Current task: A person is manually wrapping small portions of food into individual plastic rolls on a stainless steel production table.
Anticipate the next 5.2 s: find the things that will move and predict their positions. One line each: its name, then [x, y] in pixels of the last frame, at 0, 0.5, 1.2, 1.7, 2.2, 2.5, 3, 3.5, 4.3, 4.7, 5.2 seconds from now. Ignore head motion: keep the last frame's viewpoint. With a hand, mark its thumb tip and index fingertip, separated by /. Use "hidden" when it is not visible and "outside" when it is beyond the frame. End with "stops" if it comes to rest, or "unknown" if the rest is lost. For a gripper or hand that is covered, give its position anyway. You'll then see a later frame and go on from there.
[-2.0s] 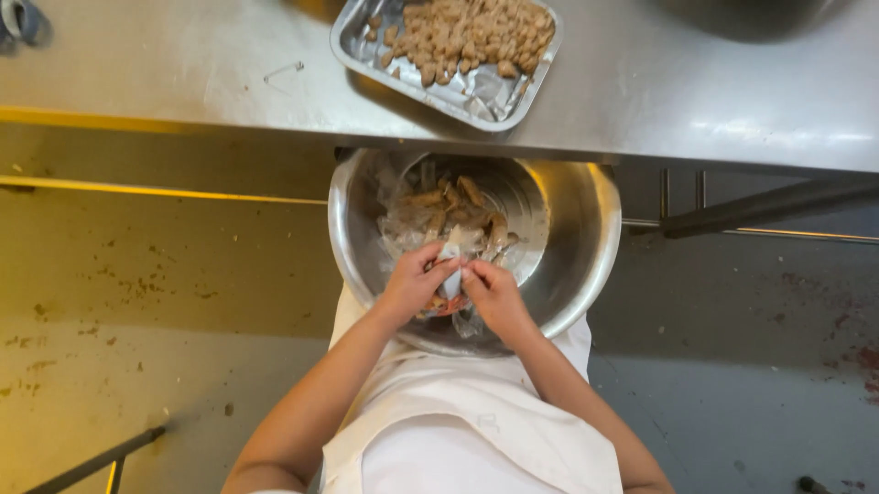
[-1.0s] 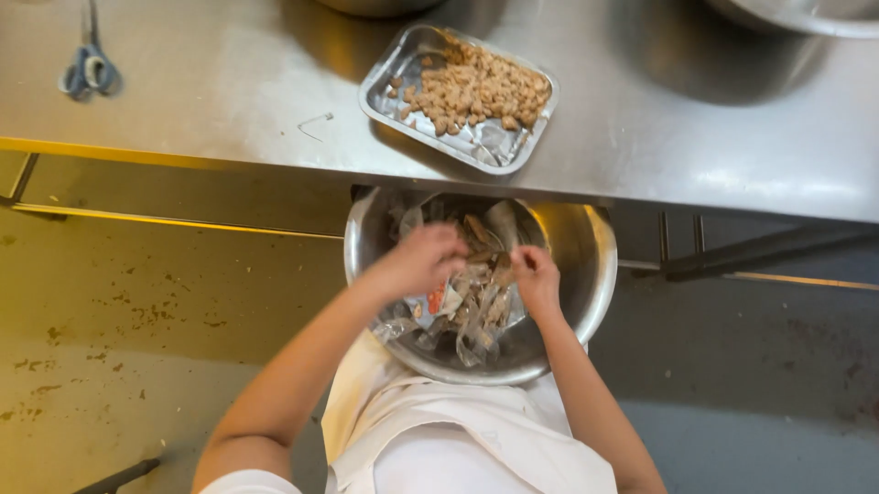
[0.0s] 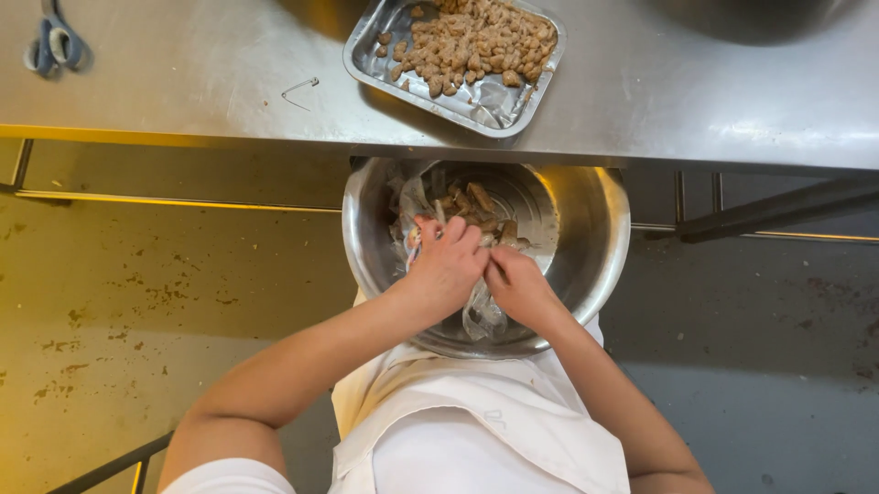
white patterned cloth: [415, 236] [415, 236] [415, 236] [415, 236] [415, 236] [415, 236] [453, 266] [417, 228] [401, 223] stops
plastic-wrapped food roll: [483, 263] [568, 254] [465, 259] [467, 242] [473, 260] [480, 263] [478, 281] [457, 256] hidden hidden hidden
plastic-wrapped food roll: hidden hidden hidden hidden hidden hidden hidden hidden [504, 264] [481, 280] [482, 265]
left hand: [475, 264]/[475, 255] [431, 100]/[452, 60] [457, 232]/[464, 244] [462, 254]/[463, 250] [465, 263]/[469, 256] [466, 253]/[467, 254] [459, 265]/[459, 241] [414, 227]/[410, 211] [494, 235]/[496, 217] [456, 181]/[467, 196] [478, 261]/[477, 250]
right hand: [490, 263]/[490, 276] [574, 266]/[559, 272] [476, 241]/[471, 238] [471, 254]/[470, 251] [477, 264]/[480, 256] [479, 264]/[468, 262] [477, 262]/[471, 266] [458, 250]/[450, 254] [507, 221]/[500, 225] [487, 260]/[476, 267] [486, 259]/[480, 271]

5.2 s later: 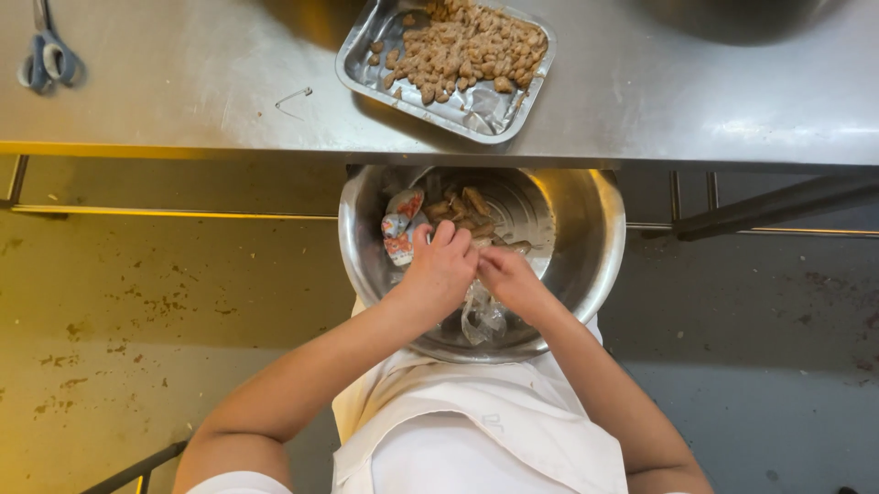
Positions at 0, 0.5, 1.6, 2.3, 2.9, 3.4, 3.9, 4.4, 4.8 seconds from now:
white patterned cloth: [401, 226] [401, 226] [401, 226] [401, 226] [407, 226] [421, 241] [399, 211] stops
plastic-wrapped food roll: [479, 263] [592, 244] [475, 258] [466, 274] [462, 287] [442, 248] [482, 243] hidden hidden
left hand: [476, 259]/[475, 248] [443, 93]/[450, 96] [472, 250]/[472, 259] [458, 276]/[462, 268] [411, 221]/[408, 203] [421, 241]/[420, 243] [444, 259]/[454, 234] [441, 261]/[451, 241] [494, 241]/[496, 214]
right hand: [483, 257]/[478, 269] [596, 259]/[574, 275] [474, 267]/[475, 264] [467, 272]/[470, 264] [462, 257]/[450, 259] [434, 263]/[429, 263] [494, 248]/[490, 233] [494, 265]/[497, 258] [492, 230]/[488, 221]

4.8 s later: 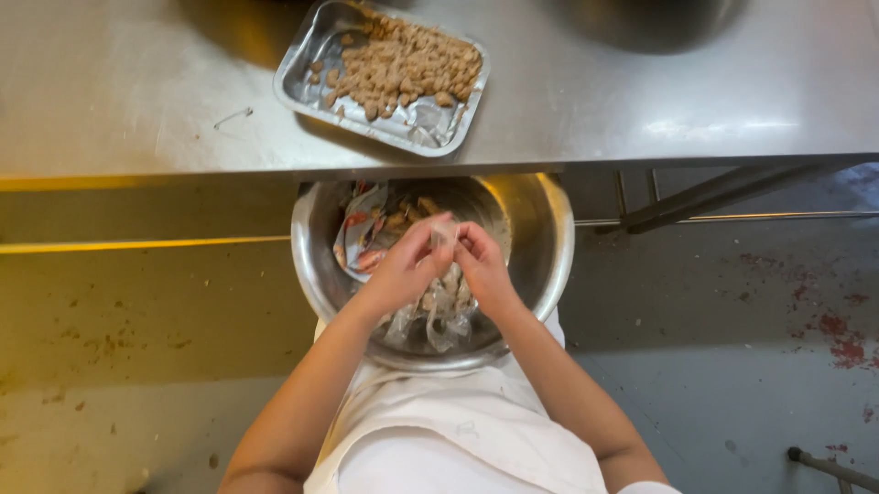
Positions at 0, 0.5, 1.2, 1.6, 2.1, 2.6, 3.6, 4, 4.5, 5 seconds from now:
plastic-wrapped food roll: [448, 250] [437, 284] [464, 268] [514, 250] [419, 241] [447, 256] [434, 290] [435, 290] [448, 286] [425, 218]
left hand: [452, 245]/[453, 218] [391, 194]/[401, 204] [455, 277]/[451, 269] [392, 107]/[391, 98] [435, 264]/[446, 284] [453, 246]/[461, 249] [424, 287]/[422, 283] [429, 288]/[427, 287] [403, 259]/[401, 249] [373, 218]/[367, 216]
right hand: [450, 234]/[446, 226] [439, 262]/[428, 274] [465, 276]/[465, 282] [527, 260]/[517, 280] [439, 224]/[435, 242] [450, 239]/[448, 244] [435, 283]/[438, 276] [438, 290]/[429, 285] [443, 260]/[434, 261] [432, 229]/[426, 233]

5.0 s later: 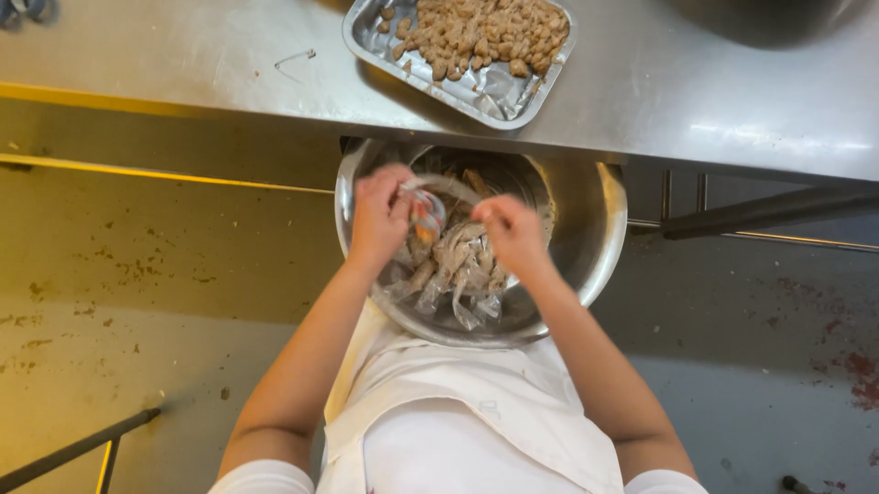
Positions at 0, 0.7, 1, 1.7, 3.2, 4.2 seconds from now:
white patterned cloth: [424, 215] [400, 202] [390, 196] stops
plastic-wrapped food roll: hidden [509, 257] [479, 254] [485, 267] [466, 217] [479, 262]
left hand: [422, 196]/[416, 193] [464, 168]/[463, 119] [483, 181]/[497, 183] [475, 237]/[490, 227] [473, 241]/[483, 247] [470, 261]/[466, 258]
right hand: [480, 216]/[473, 219] [518, 246]/[517, 250] [490, 220]/[481, 222] [480, 245]/[469, 255] [491, 215]/[486, 213] [481, 258]/[477, 245]

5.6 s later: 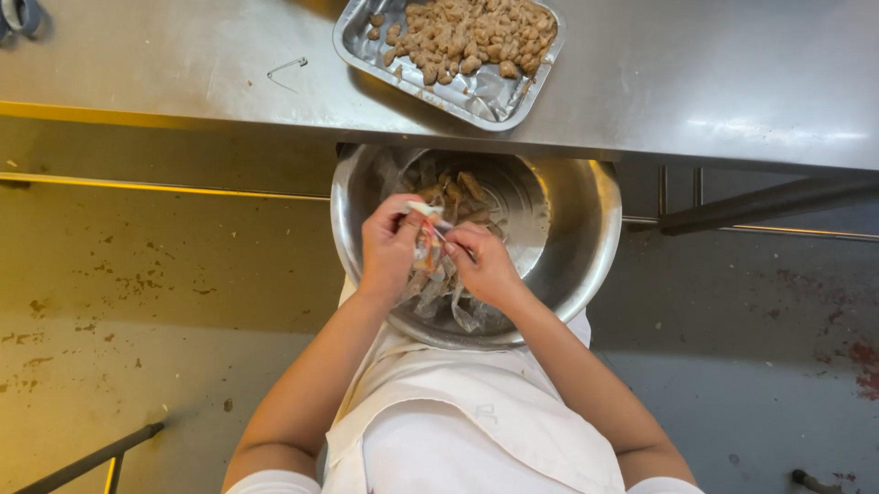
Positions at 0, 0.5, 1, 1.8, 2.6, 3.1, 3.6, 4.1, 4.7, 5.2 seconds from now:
white patterned cloth: [426, 236] [402, 237] [412, 222] [412, 222] [412, 222] [412, 222] [412, 222] [412, 222] [428, 235] [424, 184]
plastic-wrapped food roll: [446, 239] [465, 288] hidden hidden hidden hidden hidden hidden hidden hidden
plastic-wrapped food roll: hidden hidden [462, 256] [467, 276] [554, 236] [455, 246] [466, 270] [462, 275] [486, 270] [444, 218]
left hand: [430, 212]/[431, 206] [407, 225]/[408, 219] [477, 208]/[487, 201] [461, 254]/[472, 233] [431, 168]/[429, 115] [454, 217]/[464, 225] [462, 271]/[459, 270] [459, 279]/[460, 274] [424, 244]/[420, 231] [419, 190]/[416, 194]
right hand: [449, 243]/[442, 247] [463, 299]/[456, 292] [478, 219]/[468, 221] [470, 246]/[464, 258] [556, 243]/[550, 246] [474, 230]/[469, 229] [470, 269]/[466, 263] [467, 280]/[462, 274] [487, 248]/[477, 249] [446, 212]/[440, 215]

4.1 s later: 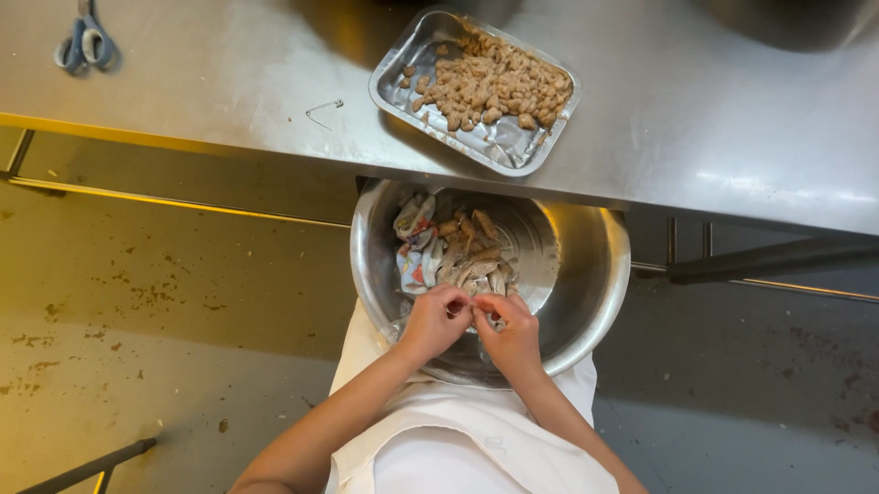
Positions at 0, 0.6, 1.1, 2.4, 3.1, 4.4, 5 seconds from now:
white patterned cloth: [419, 246] [446, 266] [449, 220] [423, 234] stops
plastic-wrapped food roll: [474, 307] [498, 305] [461, 252] hidden hidden hidden hidden
plastic-wrapped food roll: hidden hidden hidden hidden [472, 305] [596, 281] [479, 268]
left hand: [471, 312]/[472, 307] [439, 275]/[435, 262] [440, 224]/[437, 228] [465, 306]/[471, 286] [485, 233]/[496, 247] [504, 157]/[506, 159] [489, 264]/[502, 280]
right hand: [478, 313]/[474, 306] [500, 283]/[489, 284] [464, 247]/[457, 248] [519, 283]/[508, 275] [488, 268]/[479, 268] [602, 291]/[585, 306] [491, 251]/[488, 250]

